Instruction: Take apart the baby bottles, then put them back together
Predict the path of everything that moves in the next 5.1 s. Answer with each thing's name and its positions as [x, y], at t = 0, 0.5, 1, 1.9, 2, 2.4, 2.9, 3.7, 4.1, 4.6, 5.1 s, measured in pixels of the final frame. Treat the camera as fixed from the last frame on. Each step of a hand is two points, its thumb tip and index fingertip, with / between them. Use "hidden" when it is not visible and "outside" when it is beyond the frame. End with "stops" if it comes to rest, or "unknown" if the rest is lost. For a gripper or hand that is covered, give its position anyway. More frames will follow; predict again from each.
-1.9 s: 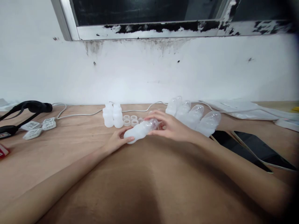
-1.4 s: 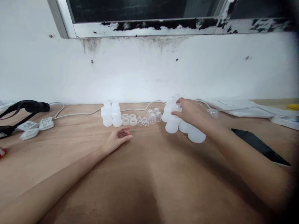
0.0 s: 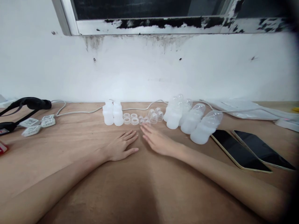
clear screw ring: [135, 121] [135, 121] [135, 121] [134, 131] [135, 136] [131, 131] [133, 135] [135, 137] [137, 136] [141, 137] [141, 138]
clear silicone nipple: [147, 121] [147, 121] [147, 121] [148, 130] [148, 136] [148, 136] [146, 133] [146, 132] [144, 133] [142, 136] [142, 137]
right hand: [144, 137]/[140, 127] [140, 145]/[138, 134] unknown

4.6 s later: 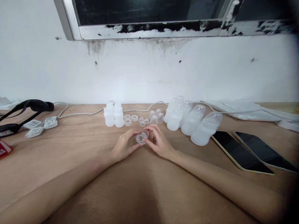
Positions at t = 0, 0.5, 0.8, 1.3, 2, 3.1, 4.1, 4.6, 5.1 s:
clear screw ring: [142, 138] [141, 139] [141, 141] [139, 139] [139, 140] [140, 140] [139, 138] [141, 135] [145, 129]
clear silicone nipple: [142, 138] [142, 138] [141, 140] [139, 138] [139, 139] [140, 139] [139, 138] [141, 135] [145, 128]
frosted bottle body: [119, 116] [119, 116] [119, 116] [119, 116] [119, 116] [119, 116] [119, 116] [119, 116] [127, 127]
left hand: [142, 144]/[142, 133] [140, 140]/[140, 137] [139, 142]/[139, 139] [138, 138]/[137, 137] [136, 140]/[136, 139] [137, 141]/[137, 139] [137, 139]/[138, 137] [137, 136]/[133, 123] [131, 127]/[131, 115]
right hand: [145, 139]/[143, 130] [143, 139]/[140, 136] [143, 140]/[142, 140] [140, 138]/[138, 138] [140, 140]/[138, 139] [144, 141]/[136, 136] [142, 139]/[136, 136] [141, 134]/[138, 130] [148, 125]/[145, 124]

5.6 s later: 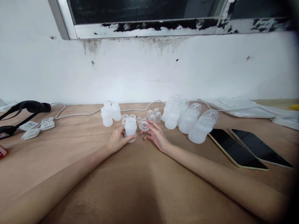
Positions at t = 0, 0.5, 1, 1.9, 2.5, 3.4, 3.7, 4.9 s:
clear silicone nipple: [144, 126] [146, 124] [148, 125] [148, 131] [148, 131] [144, 122] [144, 122] [145, 125]
frosted bottle body: [131, 129] [133, 130] [131, 136] [132, 133] [133, 135] [129, 129] stops
clear dome cap: [151, 118] [151, 118] [151, 118] [151, 118] [151, 118] [152, 122] [150, 132] [148, 124]
left hand: [136, 136]/[132, 128] [136, 137]/[131, 122] [132, 130]/[135, 137] [134, 140]/[132, 128] [136, 141]/[134, 128] [133, 134]/[129, 127] stops
right hand: [147, 124]/[146, 122] [147, 126]/[150, 122] [145, 135]/[143, 123] [144, 135]/[141, 130] [143, 130]/[145, 133] [153, 123]/[150, 114] [146, 132]/[147, 128] [154, 121]/[151, 120]

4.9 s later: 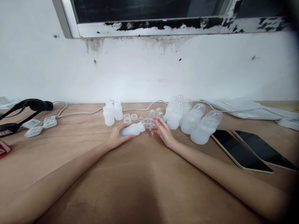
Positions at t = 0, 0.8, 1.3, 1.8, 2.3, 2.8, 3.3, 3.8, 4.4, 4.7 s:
clear screw ring: [142, 127] [150, 131] [177, 124] hidden hidden hidden hidden hidden hidden hidden
clear silicone nipple: [147, 125] [156, 129] [180, 117] hidden hidden hidden hidden hidden hidden hidden
frosted bottle body: [132, 130] [133, 141] [173, 135] [178, 131] [183, 127] stops
clear dome cap: [150, 124] [158, 128] [181, 115] [185, 112] [188, 110] [189, 113] stops
clear screw ring: [127, 121] [127, 121] [127, 121] [127, 121] [127, 121] [127, 121] [127, 121] [128, 121] [131, 135] [130, 129]
clear silicone nipple: [142, 122] [142, 122] [142, 122] [142, 122] [142, 122] [142, 122] [142, 122] [142, 122] [142, 125] [141, 130]
left hand: [135, 136]/[132, 127] [135, 129]/[142, 145] [138, 131]/[137, 132] [135, 133]/[135, 133] [136, 135]/[136, 135] [139, 147]/[139, 134] [139, 147]/[139, 134] [129, 133]/[130, 123] [134, 137]/[136, 128] [134, 134]/[130, 126]
right hand: [156, 120]/[153, 120] [157, 132]/[151, 124] [173, 120]/[174, 114] unknown

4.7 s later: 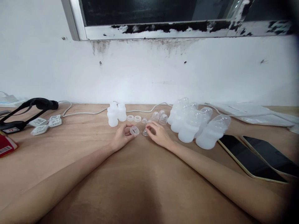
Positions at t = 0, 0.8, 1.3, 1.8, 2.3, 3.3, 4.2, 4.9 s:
clear screw ring: [134, 131] [137, 133] [137, 133] [140, 135] [143, 136] [143, 141] [143, 140] [142, 138]
clear silicone nipple: [146, 132] [153, 131] [151, 129] [146, 134] [144, 136] [143, 139] stops
left hand: [138, 136]/[134, 127] [138, 138]/[135, 130] [138, 138]/[135, 130] [140, 141]/[140, 131] [145, 143]/[143, 133] [143, 138]/[141, 135] [141, 138]/[141, 137] [142, 139]/[139, 137]
right hand: [148, 130]/[146, 130] [152, 128]/[153, 127] [151, 130]/[151, 126] [148, 136]/[144, 132] [146, 135]/[143, 129] [146, 138]/[141, 136] [145, 138]/[142, 136] [145, 140]/[141, 137]

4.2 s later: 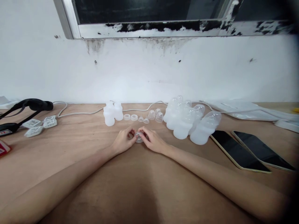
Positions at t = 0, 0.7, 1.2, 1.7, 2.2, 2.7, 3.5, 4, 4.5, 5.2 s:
clear screw ring: [139, 138] [138, 136] [139, 137] [138, 136] [138, 136] [138, 135] [140, 131] [145, 127] stops
clear silicone nipple: [139, 136] [138, 136] [139, 136] [138, 136] [138, 135] [138, 134] [140, 131] [145, 126] [146, 126] [150, 125]
frosted bottle body: [109, 116] [109, 116] [109, 116] [109, 116] [109, 116] [109, 116] [109, 116] [118, 120] [136, 131] [132, 132]
left hand: [137, 136]/[137, 136] [138, 138]/[135, 136] [138, 139]/[135, 136] [136, 139]/[135, 137] [136, 140]/[134, 137] [136, 138]/[135, 136] [132, 128]/[129, 122] [122, 124]/[117, 121] [138, 137]/[135, 128] [134, 132]/[133, 128]
right hand: [141, 136]/[138, 134] [141, 138]/[137, 135] [142, 138]/[137, 135] [142, 138]/[136, 135] [141, 140]/[137, 135] [141, 138]/[136, 134] [141, 132]/[137, 127] [147, 123]/[145, 123] [147, 123]/[145, 123] [147, 132]/[147, 123]

